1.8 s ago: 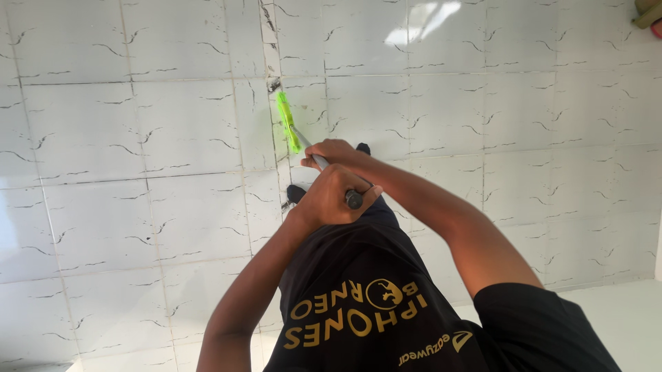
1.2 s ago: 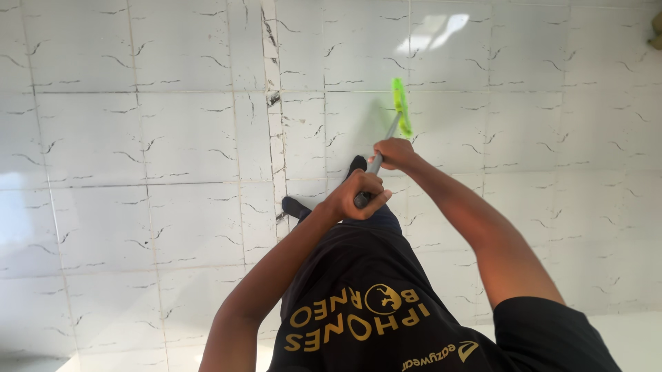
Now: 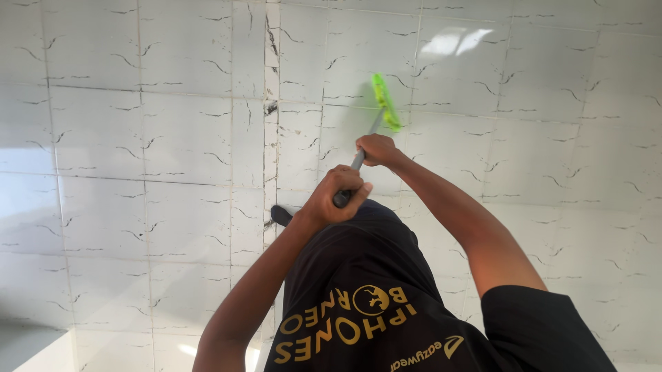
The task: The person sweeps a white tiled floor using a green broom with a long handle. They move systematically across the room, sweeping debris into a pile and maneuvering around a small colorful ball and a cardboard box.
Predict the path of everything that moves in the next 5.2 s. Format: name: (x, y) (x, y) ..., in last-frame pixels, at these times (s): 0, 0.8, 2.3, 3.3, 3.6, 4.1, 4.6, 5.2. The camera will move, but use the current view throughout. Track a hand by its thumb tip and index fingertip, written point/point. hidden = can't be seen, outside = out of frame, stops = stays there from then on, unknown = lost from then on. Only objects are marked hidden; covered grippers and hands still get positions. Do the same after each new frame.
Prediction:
green broom with long gray handle: (383, 107) (292, 96) outside outside outside outside outside outside
left hand: (370, 186)/(351, 202) (393, 166)/(370, 189) outside outside outside outside outside outside
right hand: (360, 157)/(362, 154) (311, 142)/(317, 142) (371, 25)/(366, 23) (327, 7)/(330, 4) outside outside outside outside

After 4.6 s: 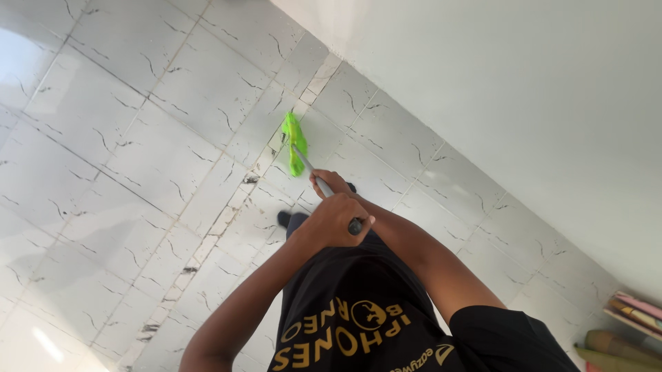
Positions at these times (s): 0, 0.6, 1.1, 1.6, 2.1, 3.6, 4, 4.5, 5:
green broom with long gray handle: (296, 149) (364, 90) (347, 43) (338, 16) (278, 48) (239, 362) (255, 371) outside outside
left hand: (369, 222)/(351, 232) (395, 177)/(433, 169) (364, 92)/(379, 86) (352, 28)/(360, 24) (275, 62)/(278, 71) outside (263, 371)/outside outside outside
right hand: (314, 185)/(314, 185) (369, 147)/(368, 146) (345, 98)/(348, 96) (336, 67)/(341, 72) (298, 100)/(302, 96) (290, 320)/(288, 304) (290, 324)/(278, 323) (272, 348)/(267, 337) outside

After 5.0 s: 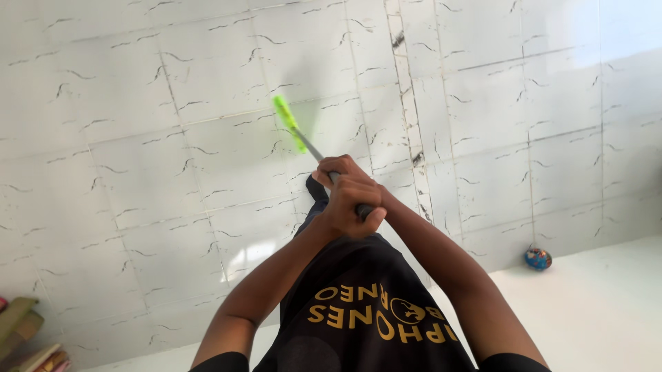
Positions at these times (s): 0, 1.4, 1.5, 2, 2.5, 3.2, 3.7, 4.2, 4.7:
green broom with long gray handle: (294, 129) (287, 111) (289, 107) (430, 48) outside outside outside outside outside
left hand: (381, 211)/(359, 212) (321, 145)/(347, 142) (332, 133)/(353, 142) (366, 82)/(383, 75) outside (381, 20)/(390, 22) outside outside outside
right hand: (316, 173)/(323, 166) (297, 126)/(310, 132) (297, 126)/(302, 132) (364, 104)/(368, 103) (323, 54)/(330, 50) (336, 29)/(355, 47) (315, 13)/(336, 25) outside outside

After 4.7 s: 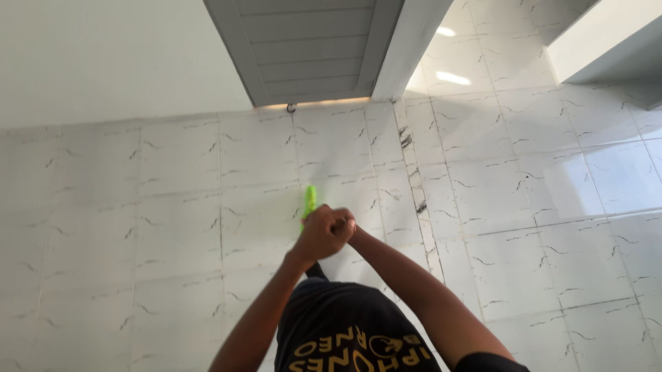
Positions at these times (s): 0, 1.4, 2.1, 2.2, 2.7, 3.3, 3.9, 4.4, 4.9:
green broom with long gray handle: (310, 205) (355, 175) (268, 194) (287, 196) (364, 187) (323, 145) (322, 122) (405, 103) (361, 81)
left hand: (351, 223)/(352, 225) (338, 182)/(339, 188) (337, 188)/(338, 190) (335, 189)/(336, 191) (327, 188)/(328, 195) (314, 150)/(319, 154) (343, 124)/(344, 127) (366, 100)/(368, 107) (377, 70)/(379, 77)
right hand: (310, 221)/(312, 228) (326, 205)/(334, 206) (290, 200)/(305, 201) (300, 201)/(319, 205) (329, 204)/(332, 206) (309, 180)/(310, 178) (316, 155)/(314, 153) (357, 139)/(359, 137) (340, 126)/(342, 127)

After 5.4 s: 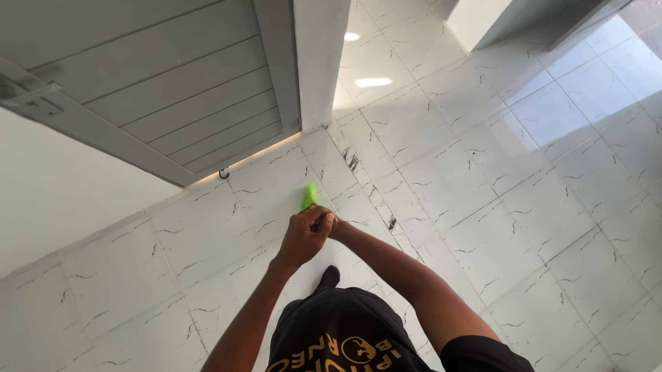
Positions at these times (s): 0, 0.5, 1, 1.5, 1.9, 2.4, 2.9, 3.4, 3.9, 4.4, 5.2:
green broom with long gray handle: (309, 198) (362, 157) (267, 160) (281, 152) (318, 121) (234, 125) (268, 120) (320, 91) (277, 60) (348, 45) (407, 13)
left hand: (330, 214)/(330, 217) (307, 216)/(312, 220) (316, 198)/(318, 202) (298, 178)/(299, 180) (263, 157)/(268, 160) (256, 118)/(260, 122) (279, 138)/(284, 142) (270, 116)/(275, 122) (301, 60)/(302, 66) (363, 46)/(365, 52) outside/(393, 1)
right hand: (300, 230)/(306, 230) (299, 210)/(309, 215) (261, 198)/(282, 208) (270, 188)/(285, 194) (268, 173)/(278, 175) (238, 159)/(250, 169) (269, 158)/(285, 160) (276, 133)/(289, 144) (262, 101)/(280, 111) (331, 87)/(339, 96) (353, 50)/(365, 63)

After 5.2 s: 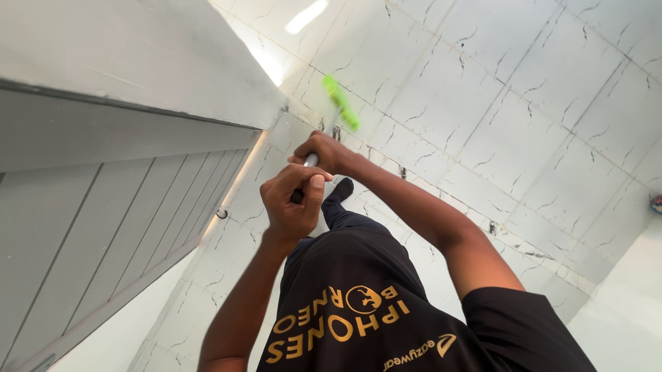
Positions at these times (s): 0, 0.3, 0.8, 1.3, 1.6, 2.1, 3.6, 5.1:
green broom with long gray handle: (340, 107) (317, 128) (370, 105) (420, 57) outside (471, 77) (448, 207) (496, 151)
left hand: (317, 174)/(325, 176) (354, 152)/(358, 153) (401, 166)/(400, 164) (413, 133)/(410, 129) (398, 74)/(397, 75) (466, 53)/(449, 53) (442, 199)/(425, 186) (517, 104)/(503, 95)
right hand: (292, 159)/(316, 166) (309, 165)/(315, 168) (347, 145)/(365, 152) (373, 104)/(388, 116) (383, 44)/(394, 63) (411, 72)/(415, 73) (397, 180)/(403, 176) (434, 124)/(442, 131)

